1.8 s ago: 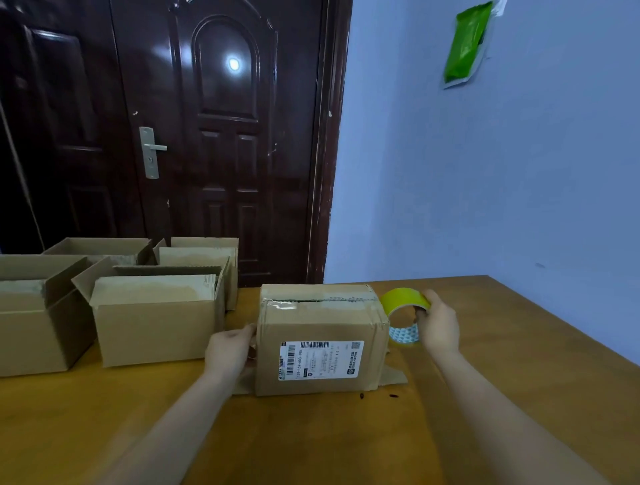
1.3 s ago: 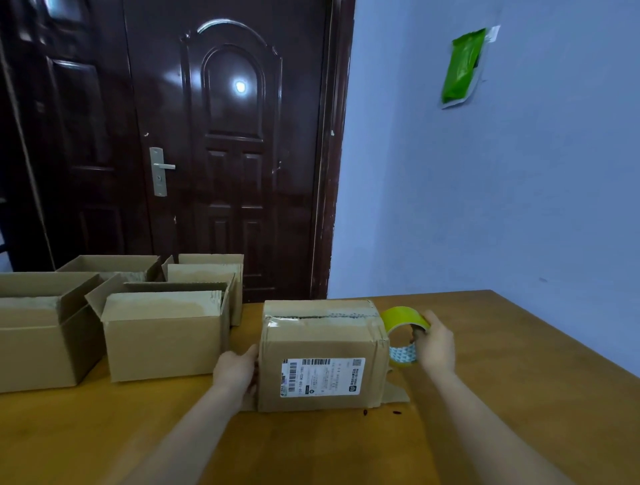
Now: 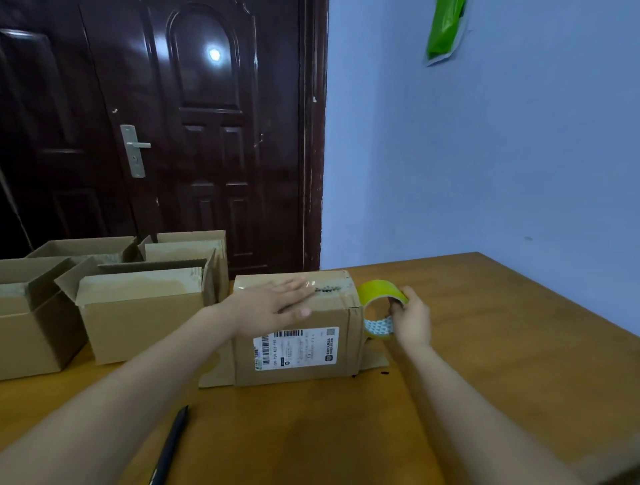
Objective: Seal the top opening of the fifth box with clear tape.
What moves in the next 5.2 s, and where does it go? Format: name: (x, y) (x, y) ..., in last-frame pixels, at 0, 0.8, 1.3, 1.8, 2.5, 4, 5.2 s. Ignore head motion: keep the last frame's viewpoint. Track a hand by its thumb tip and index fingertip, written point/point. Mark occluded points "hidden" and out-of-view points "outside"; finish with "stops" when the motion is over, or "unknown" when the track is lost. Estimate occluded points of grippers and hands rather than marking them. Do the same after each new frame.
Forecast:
black utility knife: (170, 446) (170, 446) (217, 427) (262, 409) (408, 286) (367, 332) (288, 433)
left hand: (310, 311)/(316, 282) (307, 310)/(314, 286) (303, 302)/(303, 291) (307, 331)/(300, 282) (334, 283)/(305, 281) (349, 299)/(357, 284) (348, 297)/(358, 283)
right hand: (397, 302)/(390, 299) (392, 281)/(383, 290) unknown

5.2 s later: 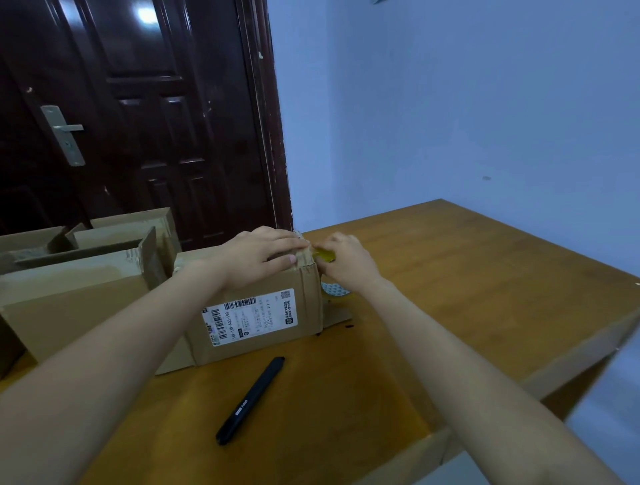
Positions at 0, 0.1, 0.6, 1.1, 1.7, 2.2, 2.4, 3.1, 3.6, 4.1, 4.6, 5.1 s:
cardboard box with white shipping label: (250, 303) (250, 303) (249, 302) (248, 300) (242, 300) (242, 300) (242, 300) (242, 300) (249, 299) (280, 199) (257, 203) (241, 248)
yellowish roll of clear tape: (331, 273) (332, 274) (343, 278) (343, 281) (355, 331) (331, 369) (333, 362) stops
left hand: (295, 256)/(309, 242) (295, 256)/(311, 240) (296, 254)/(315, 247) (318, 252)/(316, 261) (292, 228)/(283, 217) (205, 235)/(193, 226) (177, 229)/(162, 221) (207, 257)/(186, 245) (214, 255)/(203, 266) (195, 162)/(209, 180) (206, 252)/(186, 210) (214, 282)/(190, 252)
right hand: (313, 254)/(313, 238) (314, 252)/(314, 238) (330, 251)/(324, 242) (327, 257)/(322, 245) (311, 304)/(305, 319) (259, 354)/(265, 359) (299, 250)/(315, 284) (288, 244)/(295, 233) (277, 241)/(281, 255) (366, 147)/(350, 158) (329, 219)/(335, 187) (292, 251)/(292, 239)

